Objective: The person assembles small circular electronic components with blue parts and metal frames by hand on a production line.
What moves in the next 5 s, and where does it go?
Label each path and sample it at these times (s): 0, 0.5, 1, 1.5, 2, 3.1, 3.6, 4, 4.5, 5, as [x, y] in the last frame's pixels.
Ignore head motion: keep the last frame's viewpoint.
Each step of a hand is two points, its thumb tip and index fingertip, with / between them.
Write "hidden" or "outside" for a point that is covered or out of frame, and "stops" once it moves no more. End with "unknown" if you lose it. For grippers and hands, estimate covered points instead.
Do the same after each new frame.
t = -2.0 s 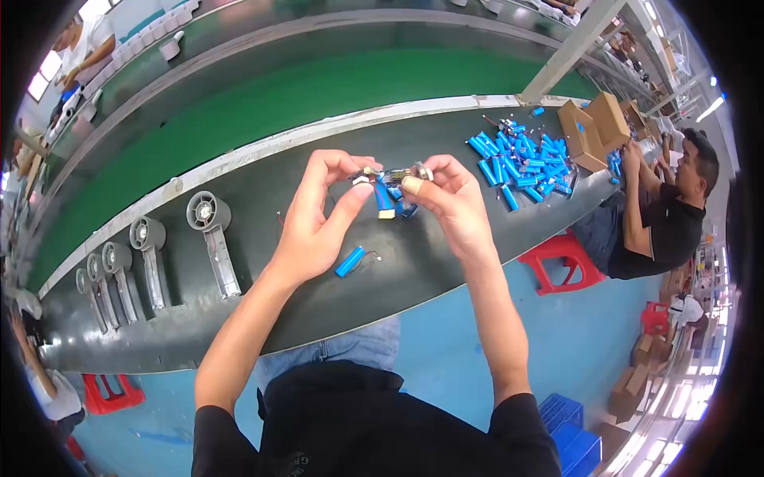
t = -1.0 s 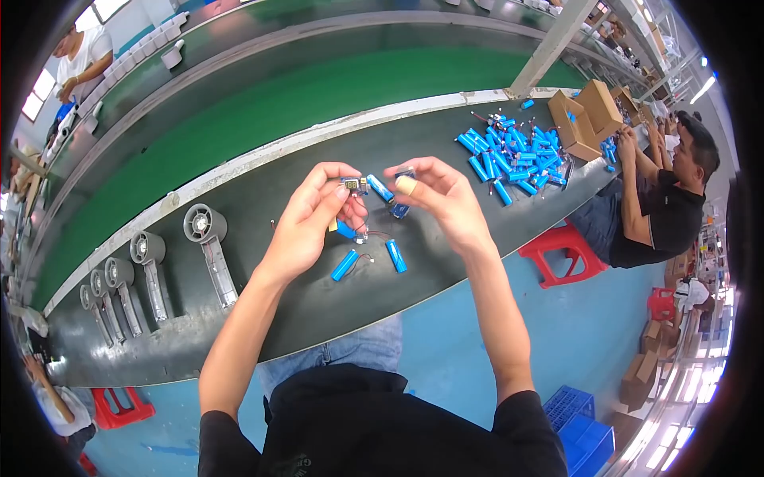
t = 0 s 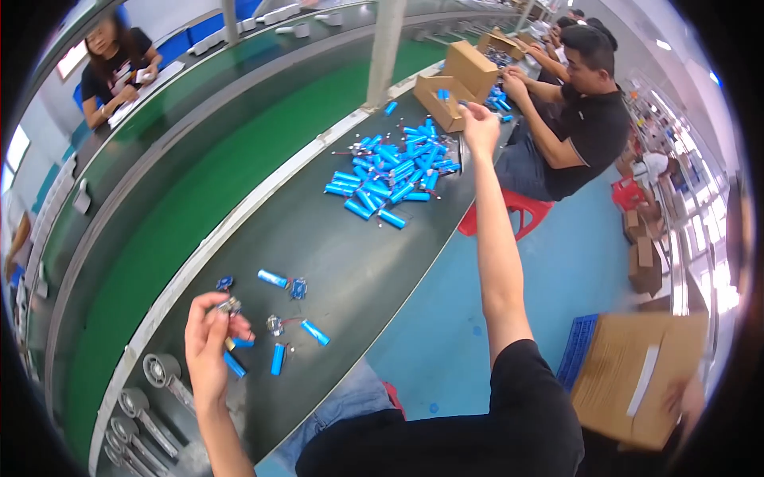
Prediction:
blue battery with circuit board: [242, 341] [256, 335] [253, 334] [251, 377] [252, 351] stops
blue battery with circuit board: [272, 279] [272, 279] [272, 279] [272, 279] [272, 279] [508, 151] [311, 250] [281, 344] stops
blue battery with wire lead: [278, 359] [278, 359] [278, 359] [278, 359] [352, 294] hidden hidden hidden hidden hidden
blue battery with wire lead: [234, 364] [234, 364] [234, 364] [234, 364] [234, 364] [234, 364] [248, 300] [230, 343] [285, 301] hidden
blue battery with wire lead: hidden hidden hidden hidden hidden hidden hidden [299, 282] [347, 254] hidden
small circuit board: [462, 104] hidden hidden hidden hidden [471, 120] stops
left hand: [226, 311]/[228, 296] [235, 301]/[238, 289] [238, 305]/[246, 299] [239, 340]/[238, 325] [235, 337]/[216, 328] [222, 334]/[215, 312] [244, 282]/[233, 294] [250, 324]/[230, 339] [275, 315]/[273, 265] [318, 277]/[316, 254]
right hand: [458, 111]/[467, 110] [497, 139]/[501, 137] [270, 295]/[258, 280] [300, 326]/[287, 306] [371, 263]/[369, 258] [512, 136]/[511, 138] [361, 241]/[353, 223] [274, 287]/[271, 274] [324, 270]/[313, 240] [435, 137]/[445, 128]

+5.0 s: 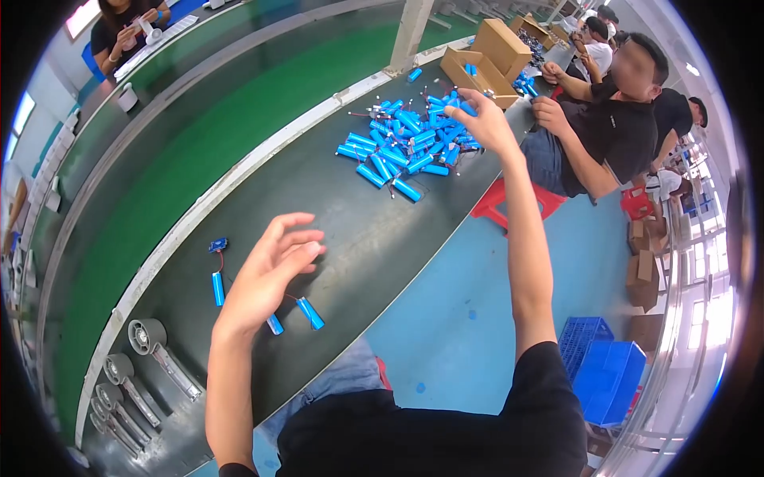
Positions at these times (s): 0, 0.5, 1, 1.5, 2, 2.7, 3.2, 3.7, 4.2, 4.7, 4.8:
grey handheld fan housing: [161, 355] [161, 355] [161, 355] [161, 355] [166, 351] [148, 368] stops
blue battery with circuit board: [218, 289] [218, 289] [218, 289] [218, 289] [222, 262] [179, 407] [169, 410] hidden hidden hidden hidden
blue battery with circuit board: hidden hidden hidden [288, 331] [272, 320] stops
left hand: [313, 244]/[312, 219] [203, 287]/[211, 277] [189, 290]/[193, 284] [207, 307]/[205, 298] [190, 364]/[152, 351] [159, 410]/[138, 391] [141, 392]/[138, 378] [169, 361]/[167, 356] [171, 367]/[170, 361] [169, 367]/[162, 359] [170, 367]/[162, 358]
right hand: [450, 106]/[460, 99] [470, 115]/[471, 110] [487, 84]/[485, 72] [275, 305]/[256, 282] [216, 236]/[217, 214] [166, 395]/[151, 378] [185, 358]/[172, 351] [177, 356]/[169, 349] [179, 358]/[169, 353] [180, 363]/[178, 357] [180, 362]/[180, 357]

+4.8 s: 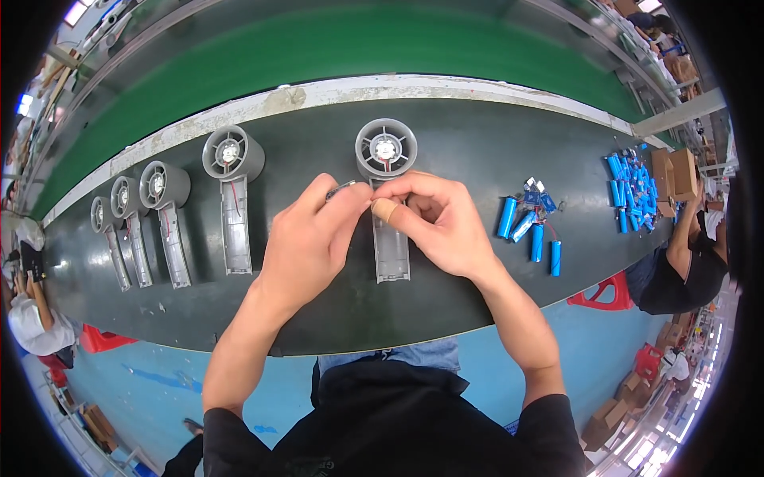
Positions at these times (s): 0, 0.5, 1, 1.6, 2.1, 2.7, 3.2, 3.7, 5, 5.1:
blue battery with circuit board: hidden [350, 239] [354, 240] [352, 238] [356, 248] [359, 247] [360, 250] [359, 249] [355, 260] [348, 265]
left hand: [358, 208]/[367, 191] [346, 200]/[353, 165] [365, 215]/[369, 177] [360, 220]/[372, 180] [364, 232]/[372, 187] [359, 230]/[370, 193] [361, 226]/[375, 191] [361, 222]/[377, 189] [355, 212]/[373, 186] [349, 201]/[368, 180]
right hand: [379, 212]/[376, 205] [395, 196]/[394, 184] [387, 199]/[387, 188] [388, 201]/[388, 193] [391, 204]/[389, 197] [389, 204]/[387, 199] [389, 207]/[395, 197] [390, 204]/[397, 197] [393, 200]/[406, 187] [405, 206]/[420, 196]

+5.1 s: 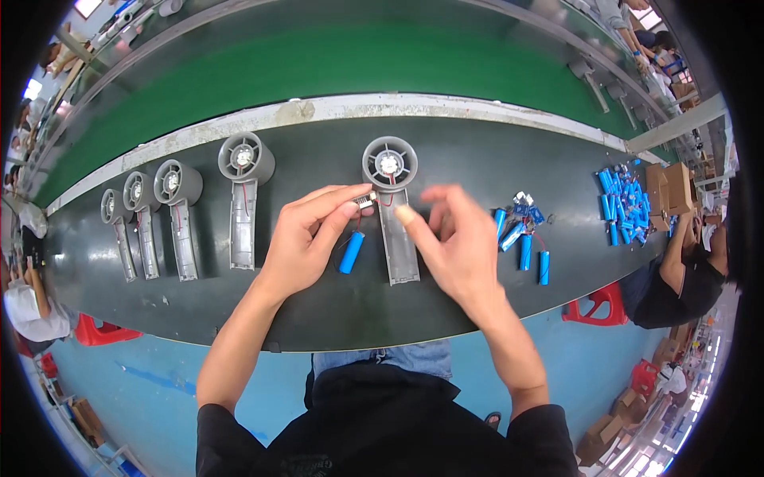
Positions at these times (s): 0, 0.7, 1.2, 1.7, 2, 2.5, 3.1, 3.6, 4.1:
grey handheld fan housing: [394, 203] [346, 31] [331, 20] stops
grey handheld fan housing: [245, 193] [245, 193] [249, 194] [400, 204] stops
blue battery with circuit board: [351, 253] [311, 59] [282, 63] stops
blue battery with circuit board: [499, 223] [499, 223] [499, 223] [499, 223] [532, 209] [506, 214] [494, 213] [487, 202] [483, 211]
blue battery with circuit board: [525, 252] [525, 252] [525, 252] [525, 252] [542, 242] [528, 243] [504, 259] [512, 248] [508, 246]
left hand: [353, 207]/[371, 188] [311, 21]/[318, 25] [257, 187]/[262, 132] [408, 189]/[416, 141] [457, 196]/[459, 147] [509, 211]/[510, 194] [512, 189]/[507, 191] [495, 174]/[498, 178] [501, 224]/[498, 216]
right hand: [403, 214]/[417, 206] [350, 38]/[364, 52] [506, 173]/[506, 169] [524, 222]/[528, 203] [572, 213]/[562, 186] [558, 218]/[547, 197] [508, 234]/[506, 206] [515, 233]/[519, 207] [516, 232]/[514, 204]

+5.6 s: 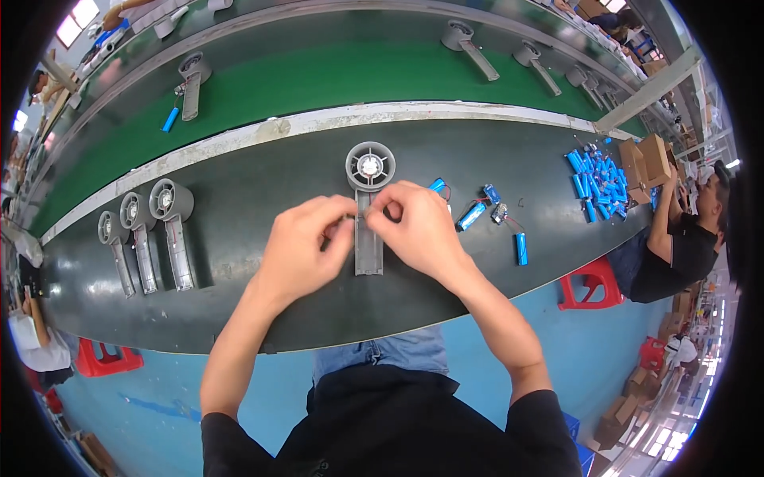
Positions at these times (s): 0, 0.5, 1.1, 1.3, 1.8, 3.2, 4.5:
blue battery with circuit board: hidden hidden hidden hidden [305, 232] [344, 221] [339, 221]
left hand: [351, 224]/[354, 210] [377, 229]/[372, 219] [362, 219]/[358, 212] [346, 212]/[349, 204] [335, 212]/[340, 191] [345, 235]/[361, 203] [346, 229]/[359, 200]
right hand: [373, 212]/[380, 207] [377, 200]/[387, 203] [377, 195]/[375, 194] [364, 205]/[358, 192] [367, 216]/[368, 204] [373, 214]/[372, 214] [372, 213]/[374, 208]

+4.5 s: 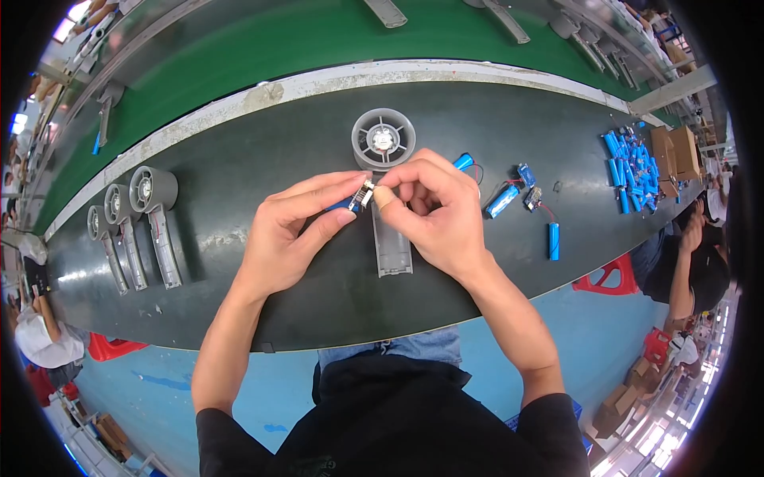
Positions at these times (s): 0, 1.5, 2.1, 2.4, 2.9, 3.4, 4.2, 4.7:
grey handheld fan housing: [387, 185] [387, 185] [387, 185] [387, 185] [387, 185] [387, 185] [339, 105] [288, 10]
blue battery with circuit board: [341, 205] [327, 231] [365, 215] [366, 214] [363, 220] [362, 220] [325, 153] [272, 44]
left hand: [349, 216]/[366, 181] [343, 196]/[357, 182] [359, 210]/[367, 177] [357, 223]/[367, 183] [357, 220]/[369, 186] [353, 223]/[372, 191] [302, 116]/[316, 92] [243, 12]/[244, 4]
right hand: [382, 196]/[385, 189] [394, 208]/[388, 195] [387, 193]/[382, 182] [387, 197]/[385, 187] [383, 198]/[388, 190] [385, 200]/[388, 190] [360, 133]/[373, 144] [296, 20]/[316, 27]

